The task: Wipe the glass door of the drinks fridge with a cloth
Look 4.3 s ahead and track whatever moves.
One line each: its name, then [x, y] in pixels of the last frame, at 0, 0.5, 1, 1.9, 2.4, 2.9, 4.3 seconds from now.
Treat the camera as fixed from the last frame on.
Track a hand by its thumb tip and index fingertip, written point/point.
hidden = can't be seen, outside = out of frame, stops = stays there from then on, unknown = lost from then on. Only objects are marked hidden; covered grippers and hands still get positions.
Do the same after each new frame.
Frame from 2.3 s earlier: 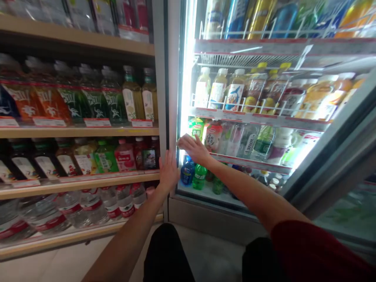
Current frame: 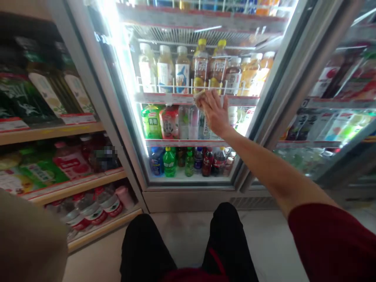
small beige patterned cloth: [202, 98] [180, 97] [200, 65] [213, 80] [181, 59] [157, 66] [143, 69]
right hand: [203, 113]/[198, 104] [191, 97]/[182, 88] [199, 81]/[195, 64] [227, 103]/[224, 93] [206, 95]/[207, 73] [204, 103]/[207, 81] [147, 86]/[142, 76]

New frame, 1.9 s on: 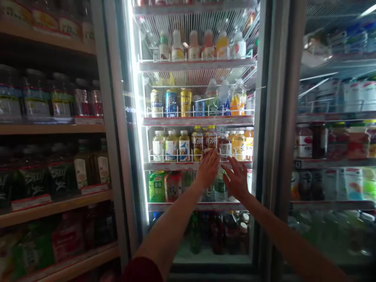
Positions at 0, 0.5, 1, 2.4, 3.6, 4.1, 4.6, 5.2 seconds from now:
small beige patterned cloth: [211, 154] [185, 143] [168, 146] [157, 150] [196, 186] [203, 208] [182, 229] [193, 225]
left hand: [215, 165]/[219, 155] [186, 153]/[191, 142] [168, 153]/[167, 142] [151, 168]/[148, 155] [192, 182]/[188, 178] [188, 199]/[181, 185] [188, 213]/[187, 211] [193, 229]/[193, 220]
right hand: [225, 172]/[221, 165] [206, 165]/[205, 152] [205, 171]/[206, 155] [158, 161]/[156, 154] [205, 176]/[204, 177] [203, 188]/[201, 191] [189, 221]/[186, 202] [197, 211]/[196, 203]

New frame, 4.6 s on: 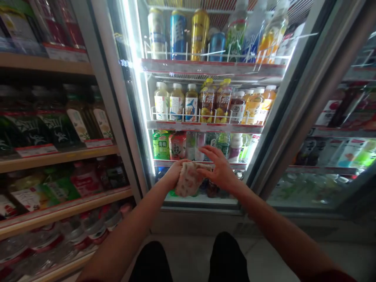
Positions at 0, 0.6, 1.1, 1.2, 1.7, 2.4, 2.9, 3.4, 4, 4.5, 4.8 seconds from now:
small beige patterned cloth: [189, 179] [199, 176] [248, 107] [259, 89] [274, 92] [222, 99] [209, 94] [190, 87] [149, 90] [153, 120] [169, 127]
left hand: [195, 167]/[193, 165] [200, 179]/[198, 173] [175, 140]/[174, 135] [170, 132]/[170, 123] [190, 122]/[189, 102] [202, 119]/[204, 99] [176, 118]/[172, 100] [147, 125]/[138, 108] [143, 141]/[135, 125] [151, 160]/[143, 146] [158, 160]/[151, 145]
right hand: [196, 172]/[193, 157] [203, 165]/[202, 159] [240, 117]/[246, 101] [243, 103]/[253, 83] [254, 101]/[264, 87] [224, 107]/[224, 92] [211, 101]/[208, 94] [185, 103]/[181, 84] [153, 107]/[142, 93] [159, 132]/[147, 123] [174, 138]/[163, 130]

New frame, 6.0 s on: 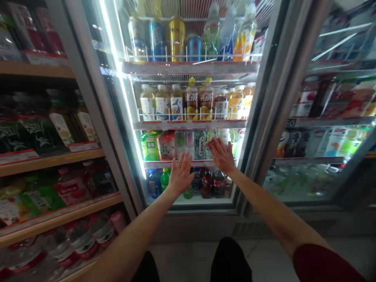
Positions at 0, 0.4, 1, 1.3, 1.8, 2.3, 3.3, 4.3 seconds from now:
small beige patterned cloth: [211, 144] [225, 151] [186, 146] [165, 164] [144, 177] [137, 146] [145, 146] [173, 122]
left hand: [193, 172]/[191, 157] [203, 177]/[202, 161] [175, 182]/[172, 167] [157, 186]/[153, 173] [140, 194]/[137, 181] [139, 186]/[132, 174] [145, 168]/[139, 155] [167, 146]/[161, 131]
right hand: [214, 151]/[210, 141] [224, 160]/[221, 149] [189, 158]/[182, 149] [171, 170]/[160, 164] [150, 181]/[139, 179] [145, 158]/[131, 153] [152, 151]/[138, 145] [179, 134]/[168, 123]

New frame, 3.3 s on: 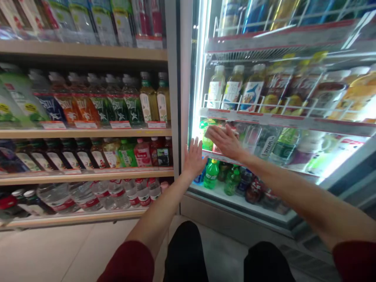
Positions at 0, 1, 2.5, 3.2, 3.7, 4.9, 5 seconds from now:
small beige patterned cloth: [212, 132] [255, 111] hidden [293, 94] [261, 97] [215, 82] [236, 89]
left hand: [206, 154]/[201, 140] [237, 137]/[235, 119] [374, 142]/outside [291, 106]/[305, 87] [257, 111]/[267, 93] [220, 94]/[222, 77] [232, 101]/[239, 86]
right hand: [217, 139]/[206, 131] [256, 126]/[250, 111] [333, 136]/[348, 115] [330, 115]/[340, 89] [298, 116]/[319, 88] [280, 103]/[284, 81] [279, 104]/[285, 81]

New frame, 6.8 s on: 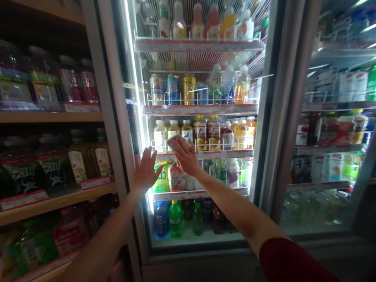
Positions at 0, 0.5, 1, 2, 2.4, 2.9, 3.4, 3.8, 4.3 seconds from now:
small beige patterned cloth: [176, 143] [215, 138] [251, 138] [245, 154] [224, 156] [185, 159] [149, 181] [155, 189] [187, 186]
left hand: [163, 164]/[157, 150] [179, 163]/[175, 150] [193, 161]/[190, 147] [192, 179]/[191, 165] [177, 186]/[174, 171] [154, 194]/[149, 179] [146, 210]/[140, 193] [152, 220]/[150, 201] [177, 218]/[176, 199]
right hand: [176, 156]/[172, 151] [210, 150]/[207, 138] [241, 149]/[244, 136] [233, 164]/[237, 151] [214, 169]/[215, 157] [182, 175]/[178, 162] [155, 193]/[145, 186] [162, 198]/[150, 194] [194, 197]/[185, 190]

